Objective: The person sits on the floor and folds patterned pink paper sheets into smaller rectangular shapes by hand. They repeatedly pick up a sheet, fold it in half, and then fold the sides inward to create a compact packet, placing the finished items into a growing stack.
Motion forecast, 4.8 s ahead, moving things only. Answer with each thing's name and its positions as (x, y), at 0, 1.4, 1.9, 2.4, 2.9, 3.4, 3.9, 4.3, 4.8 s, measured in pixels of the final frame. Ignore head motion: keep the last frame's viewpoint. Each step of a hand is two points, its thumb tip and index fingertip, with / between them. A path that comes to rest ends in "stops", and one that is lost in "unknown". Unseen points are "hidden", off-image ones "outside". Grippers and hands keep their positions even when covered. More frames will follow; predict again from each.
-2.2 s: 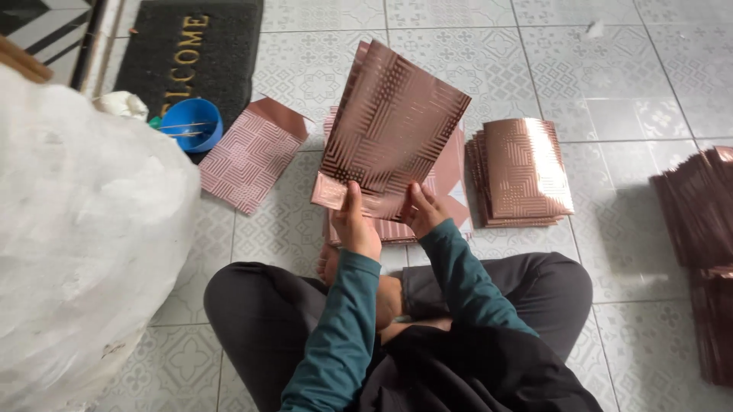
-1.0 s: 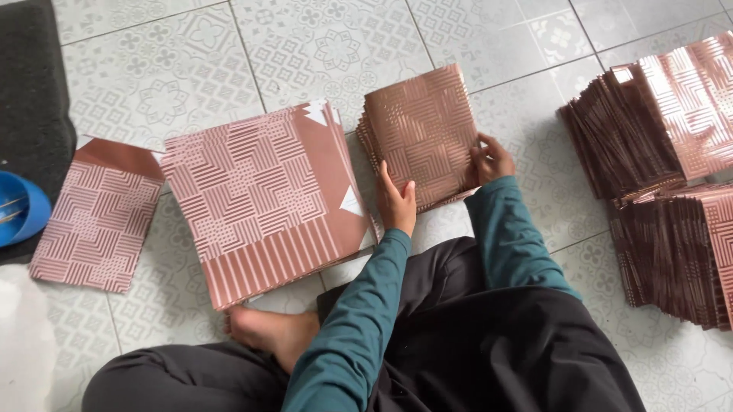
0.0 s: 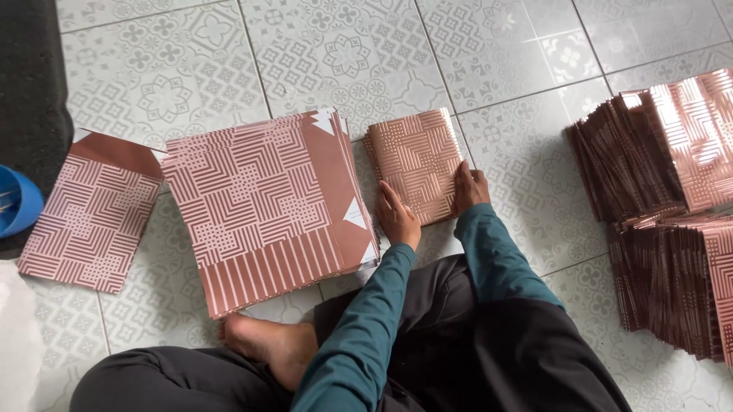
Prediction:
pink patterned paper bag sheet: (266, 206) (266, 206) (273, 216) (270, 228) (268, 232) (270, 230) (224, 148) (249, 196) (241, 225)
left hand: (404, 207)/(382, 182) (246, 282)/(202, 272) (246, 284)/(201, 274) (238, 287)/(201, 270) (205, 271)/(180, 261) (199, 268)/(198, 268) (149, 202)/(150, 225) (203, 257)/(202, 271) (180, 272)/(178, 291)
right hand: (456, 181)/(463, 161) (354, 229)/(370, 211) (366, 214)/(371, 202) (368, 204)/(372, 211) (375, 199)/(376, 203) (375, 198)/(376, 202) (334, 125)/(346, 134) (342, 211)/(349, 218) (335, 218)/(349, 219)

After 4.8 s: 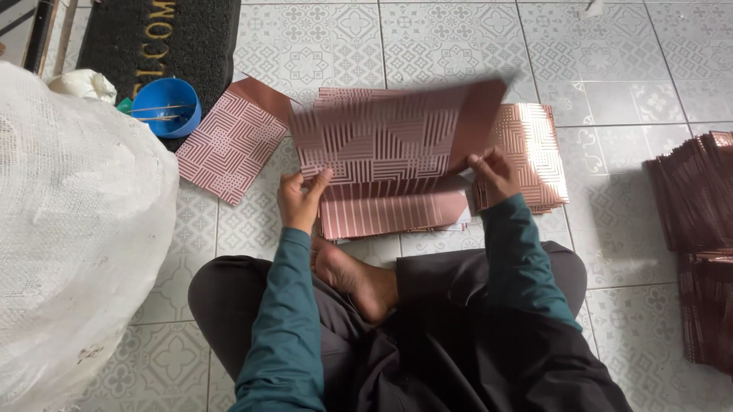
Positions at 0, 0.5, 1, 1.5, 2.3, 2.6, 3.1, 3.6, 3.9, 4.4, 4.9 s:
pink patterned paper bag sheet: (395, 137) (386, 176) (390, 162) (383, 100) (377, 134) (378, 141) (375, 140) (374, 140) (375, 140) (373, 141) (383, 143)
left hand: (328, 171)/(317, 189) (333, 182)/(331, 192) (326, 141)/(327, 145) (330, 142)/(328, 149) (371, 186)/(365, 160) (371, 188)/(360, 164) (370, 187)/(359, 163) (369, 189)/(358, 163) (368, 190)/(357, 164) (367, 190)/(356, 164) (380, 190)/(370, 166)
right hand: (461, 155)/(470, 159) (446, 179)/(446, 176) (465, 143)/(471, 144) (436, 127)/(441, 139) (405, 187)/(391, 170) (397, 187)/(392, 172) (396, 187)/(397, 176) (375, 191)/(386, 191) (404, 192)/(412, 190) (452, 182)/(461, 187) (450, 188)/(456, 189)

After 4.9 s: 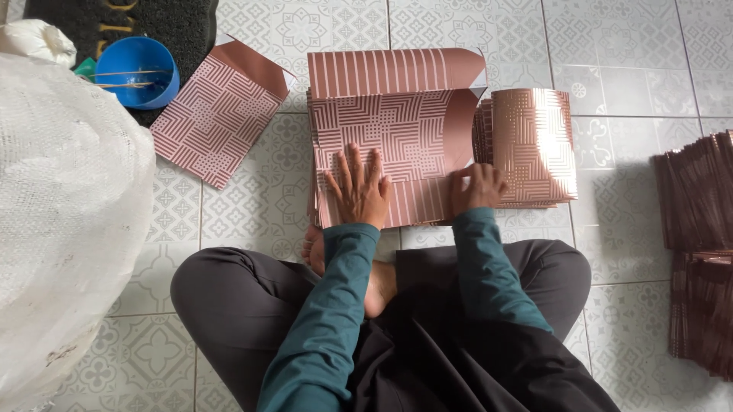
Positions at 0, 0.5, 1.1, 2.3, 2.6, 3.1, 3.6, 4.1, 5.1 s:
pink patterned paper bag sheet: (393, 126) (393, 126) (393, 125) (395, 176) (394, 174) (392, 169) (393, 163) (391, 163) (384, 161)
left hand: (386, 177)/(376, 150) (364, 182)/(348, 153) (324, 188)/(317, 160) (407, 199)/(402, 173) (411, 199)/(400, 172) (408, 201)/(399, 172) (400, 206)/(400, 184) (405, 205)/(395, 190) (408, 193)/(397, 165)
right hand: (458, 175)/(465, 177) (388, 183)/(398, 185) (357, 188)/(363, 183) (404, 238)/(405, 236) (402, 170)/(404, 170) (392, 101)/(403, 105) (331, 105)/(338, 107) (340, 96)/(342, 100) (460, 75)/(460, 70)

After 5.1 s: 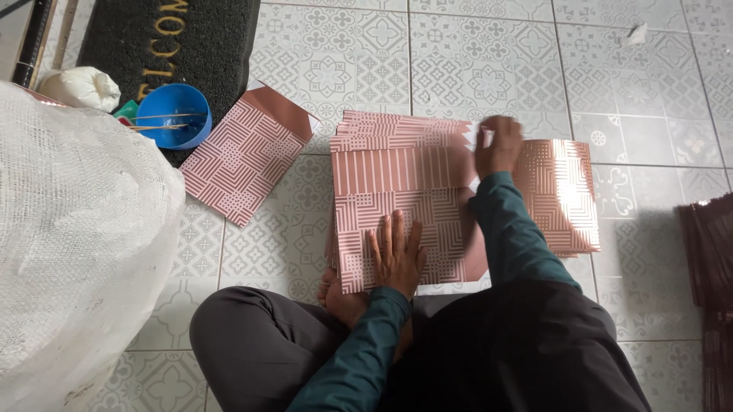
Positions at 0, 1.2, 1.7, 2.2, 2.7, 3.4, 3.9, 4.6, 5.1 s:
pink patterned paper bag sheet: (404, 212) (422, 221) (414, 191) (419, 192) (417, 194) stops
left hand: (428, 247)/(419, 219) (367, 232)/(359, 215) (375, 195)/(368, 194) (375, 200)/(364, 182) (377, 206)/(382, 180) (381, 205)/(380, 187) (372, 222)/(368, 188) (373, 233)/(375, 211) (383, 249)/(373, 223)
right hand: (483, 131)/(483, 127) (501, 229)/(501, 225) (453, 196)/(456, 195) (456, 199)/(486, 174) (437, 201)/(427, 184) (388, 168)/(380, 141) (386, 167)/(381, 141) (384, 168)/(381, 142) (381, 164)/(379, 138)

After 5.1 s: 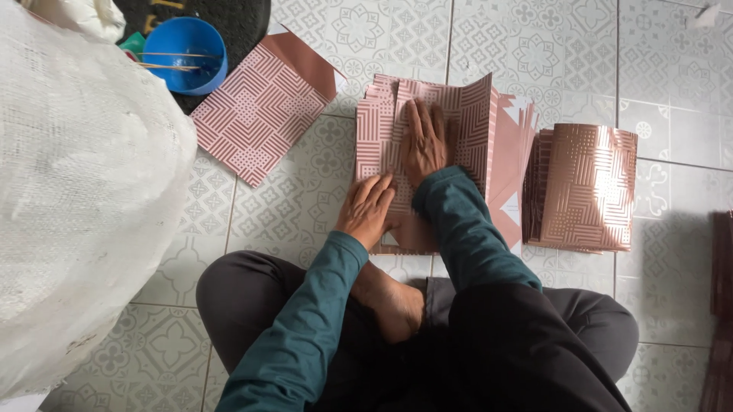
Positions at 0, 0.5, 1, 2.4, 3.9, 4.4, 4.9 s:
left hand: (399, 223)/(391, 194) (393, 221)/(390, 192) (429, 179)/(421, 158) (435, 180)/(430, 150) (444, 182)/(444, 152) stops
right hand: (408, 130)/(409, 100) (404, 148)/(410, 119) (408, 198)/(403, 174) (419, 220)/(417, 210) (458, 135)/(469, 108) (456, 216)/(460, 192) (461, 272)/(461, 249)

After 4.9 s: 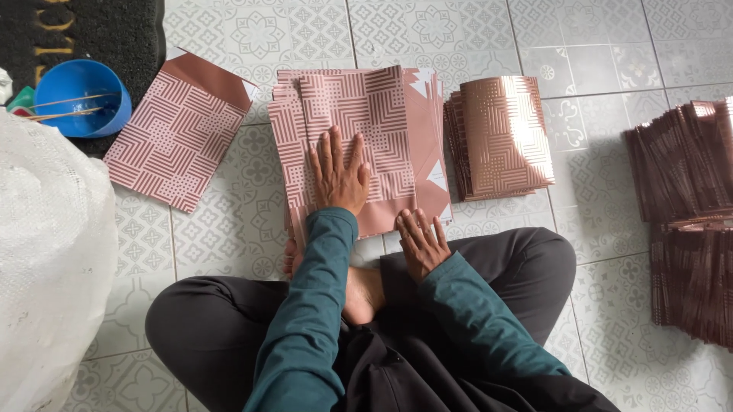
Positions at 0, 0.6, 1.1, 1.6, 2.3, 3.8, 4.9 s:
pink patterned paper bag sheet: (359, 154) (357, 150) (362, 151) (362, 157) (360, 155) (422, 147) (401, 152)
left hand: (367, 164)/(358, 135) (388, 172)/(362, 134) (380, 168)/(362, 134) (381, 170)/(363, 136) (389, 177)/(363, 137) (382, 210)/(388, 183) (372, 210)/(389, 170)
right hand: (403, 241)/(396, 219) (382, 219)/(390, 194) (395, 231)/(393, 208) (423, 229)/(413, 221) (431, 227)/(418, 219) (415, 191)/(374, 174) (413, 212)/(413, 170)

